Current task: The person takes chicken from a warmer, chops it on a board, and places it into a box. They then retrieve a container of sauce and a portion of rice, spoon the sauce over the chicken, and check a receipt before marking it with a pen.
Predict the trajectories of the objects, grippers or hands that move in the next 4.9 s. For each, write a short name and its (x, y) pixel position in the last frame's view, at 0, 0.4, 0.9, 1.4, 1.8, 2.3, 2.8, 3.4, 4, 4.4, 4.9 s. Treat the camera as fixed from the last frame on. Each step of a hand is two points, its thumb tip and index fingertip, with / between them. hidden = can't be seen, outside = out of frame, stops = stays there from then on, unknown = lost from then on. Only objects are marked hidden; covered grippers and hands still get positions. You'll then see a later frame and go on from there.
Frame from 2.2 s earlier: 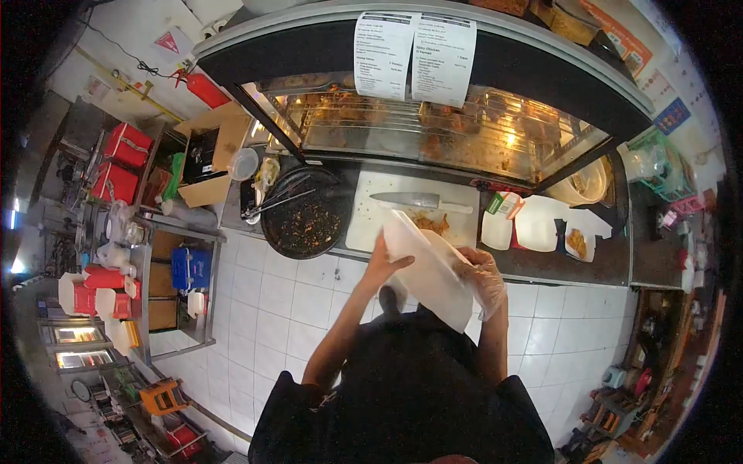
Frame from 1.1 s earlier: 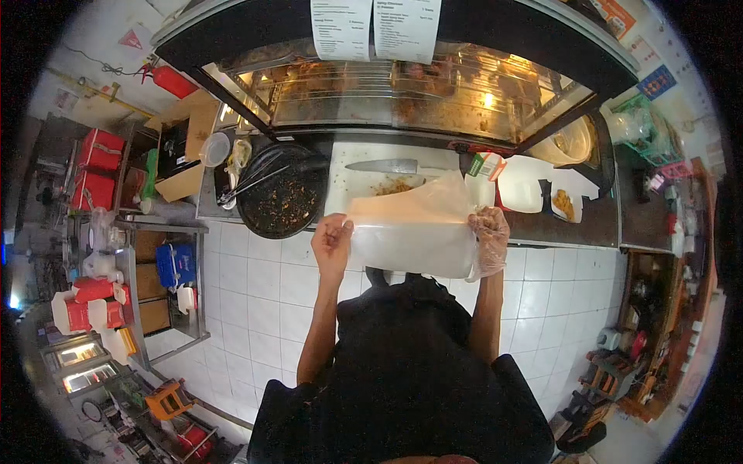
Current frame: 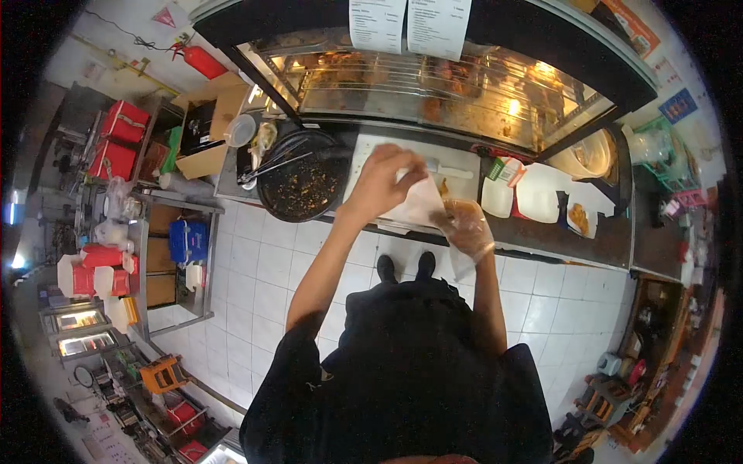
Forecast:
white paper liner sheet: (416, 200) (443, 203) (478, 200) (509, 208) (500, 193) (504, 191) (501, 195) (503, 186) (510, 190) stops
left hand: (410, 170)/(413, 159) (422, 208)/(425, 197) (457, 213)/(460, 207) (498, 192)/(497, 189) (496, 180)/(492, 178) (495, 180)/(489, 178) (494, 183)/(487, 184) (501, 200)/(500, 196) (499, 199)/(496, 187) (499, 197)/(494, 195) (504, 199)/(498, 197)
right hand: (438, 219)/(443, 205) (461, 212)/(460, 208) (497, 214)/(497, 208) (526, 200)/(523, 199) (517, 192)/(516, 189) (519, 185)/(524, 186) (504, 201)/(502, 196) (503, 200)/(502, 194) (522, 198)/(519, 195) (518, 206)/(513, 197) (520, 202)/(519, 201)

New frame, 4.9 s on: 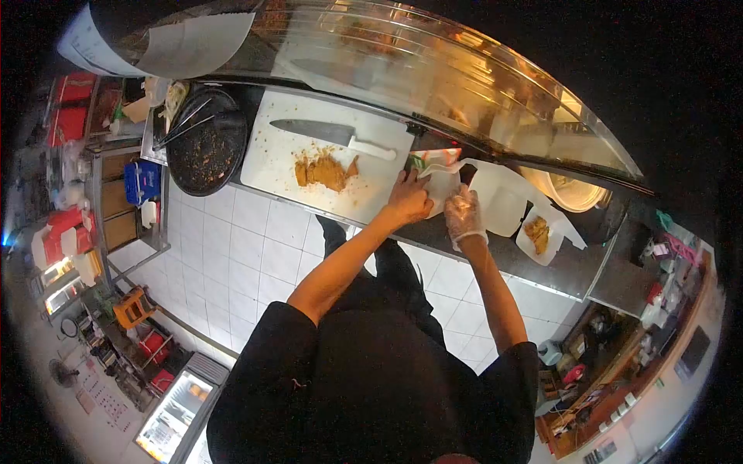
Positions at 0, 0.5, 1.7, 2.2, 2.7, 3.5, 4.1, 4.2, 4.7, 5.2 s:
white paper liner sheet: (439, 191) (438, 181) (440, 193) (440, 193) (440, 193) (438, 184) (425, 187) (427, 184) (427, 184) (429, 217)
chopped chicken pieces: (325, 172) (325, 172) (325, 172) (325, 172) (321, 170) (454, 188) (453, 197) (413, 190) (342, 176) (342, 176)
left hand: (430, 200)/(424, 193) (428, 210)/(431, 189) (411, 222)/(414, 208) (316, 243)/(314, 236) (296, 278)/(296, 271) (419, 219)/(429, 205) (415, 225)/(420, 213) (400, 235)/(403, 224) (372, 251)/(371, 244) (435, 200)/(434, 176)
right hand: (451, 209)/(452, 205) (432, 200)/(432, 188) (484, 228)/(481, 211) (347, 202)/(354, 170) (306, 185)/(312, 164) (462, 178)/(459, 177) (451, 188)/(447, 185) (408, 187)/(410, 180) (420, 187)/(421, 174) (466, 196)/(467, 186)

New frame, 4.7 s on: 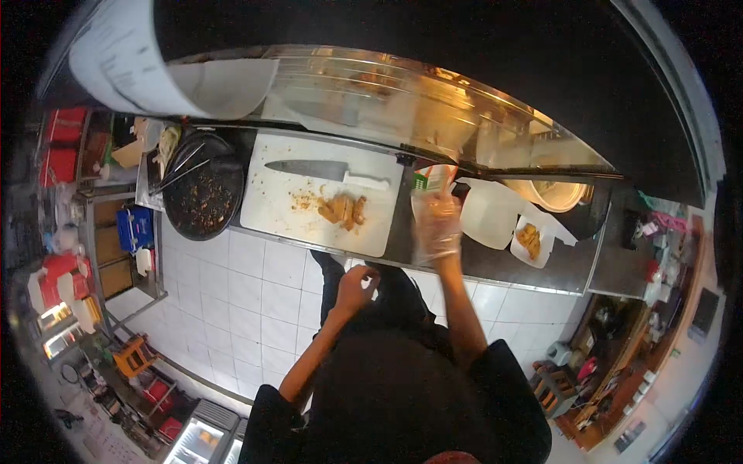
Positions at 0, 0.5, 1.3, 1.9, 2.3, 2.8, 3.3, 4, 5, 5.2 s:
white paper liner sheet: (423, 206) (435, 235) (403, 243) (414, 253) (424, 213) (430, 211) (432, 211) (428, 201) (412, 205) (412, 205)
takeaway box with green and orange lid: (433, 190) (427, 199) (428, 208) (428, 208) (426, 197) (430, 197) (433, 187) (429, 192) stops
left hand: (378, 278)/(376, 272) (432, 223)/(429, 200) (380, 230)/(373, 215) (392, 215)/(388, 214) (428, 230)/(429, 218) (428, 232)/(424, 221) (413, 222)/(413, 213) (427, 230)/(426, 215) (339, 284)/(337, 278) (312, 291)/(313, 289)
right hand: (416, 212)/(416, 200) (461, 214)/(460, 205) (438, 229)/(445, 223) (433, 230)/(436, 230) (443, 206)/(445, 208) (448, 214)/(450, 204) (454, 211)/(457, 212) (444, 207)/(448, 204) (325, 220)/(337, 195) (328, 219)/(331, 202)

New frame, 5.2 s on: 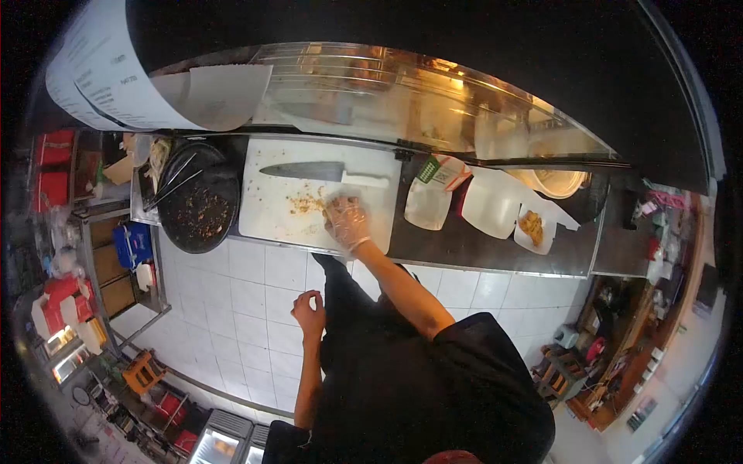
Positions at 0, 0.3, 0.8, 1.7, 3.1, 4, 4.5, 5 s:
chopped chicken pieces: (339, 212) (426, 202) (432, 210) stops
printed order receipt: (116, 72) (116, 72) (116, 72) (116, 72) (536, 292) (561, 221) stops
left hand: (319, 295)/(319, 293) (320, 289)/(319, 286) (264, 318)/(264, 315) (152, 247)/(156, 244) (541, 324)/(567, 292) (530, 264)/(538, 242) (284, 295)/(282, 287) (179, 350)/(177, 346)
right hand: (329, 222)/(330, 204) (408, 201)/(418, 187) (402, 209)/(413, 195) (177, 231)/(187, 217) (448, 331)/(453, 325) (456, 325)/(459, 318) (365, 292)/(364, 279) (151, 298)/(155, 293)

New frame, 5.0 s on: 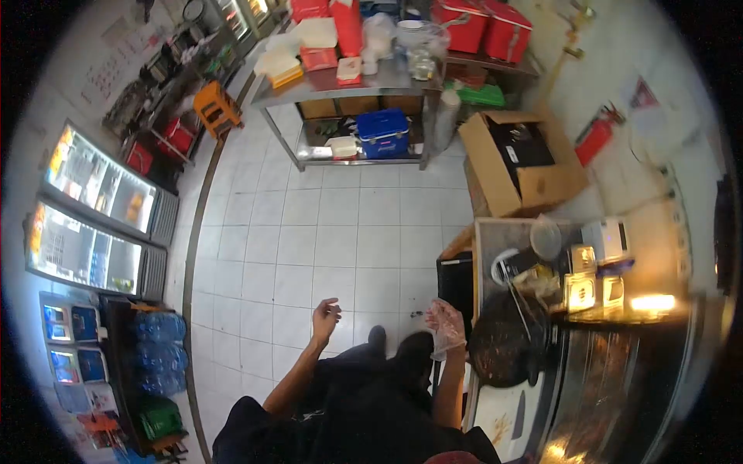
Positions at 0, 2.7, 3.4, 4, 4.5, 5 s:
wrapped white rice portion: hidden (414, 116) outside outside hidden hidden
left hand: (338, 307)/(341, 301) (360, 204)/(361, 202) (394, 300)/(398, 299) (375, 365)/(381, 359) (348, 384)/(346, 384) (267, 400)/(272, 402)
right hand: (436, 310)/(433, 303) (415, 117)/(415, 115) outside outside outside (427, 305)/(428, 301)

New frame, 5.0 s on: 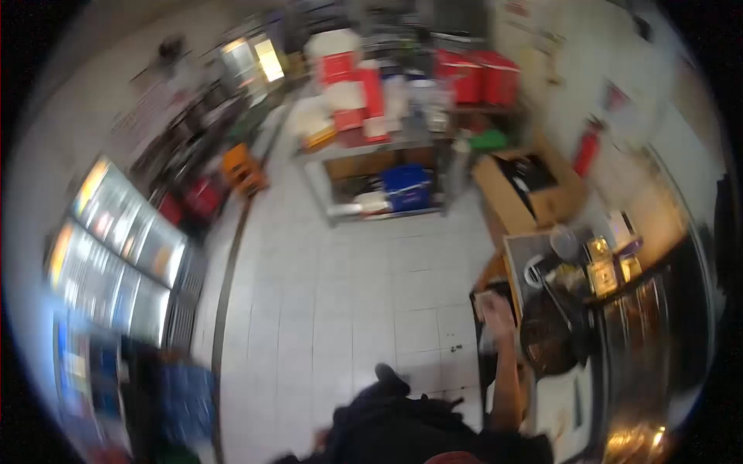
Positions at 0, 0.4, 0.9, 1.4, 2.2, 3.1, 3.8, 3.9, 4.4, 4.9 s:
steel sauce pan lid: (601, 276) (601, 276) (601, 276) (601, 276) (601, 276) (601, 276) (592, 265) (590, 267) (567, 191) (551, 212)
left hand: (322, 431)/(327, 433) (253, 353)/(258, 353) (189, 293)/(192, 295) (148, 257)/(148, 260) (226, 227)/(227, 221) (387, 203)/(389, 201) (605, 250)/(601, 249) (605, 251)/(601, 248) (583, 188)/(580, 189) (570, 204)/(566, 205)
right hand: (480, 307)/(480, 305) (337, 244)/(340, 242) (203, 189)/(204, 190) (277, 257)/(283, 251) (266, 289)/(270, 292) (424, 309)/(426, 312) (581, 273)/(581, 274) (578, 275)/(578, 276) (586, 270)/(585, 272) (609, 272)/(612, 275)

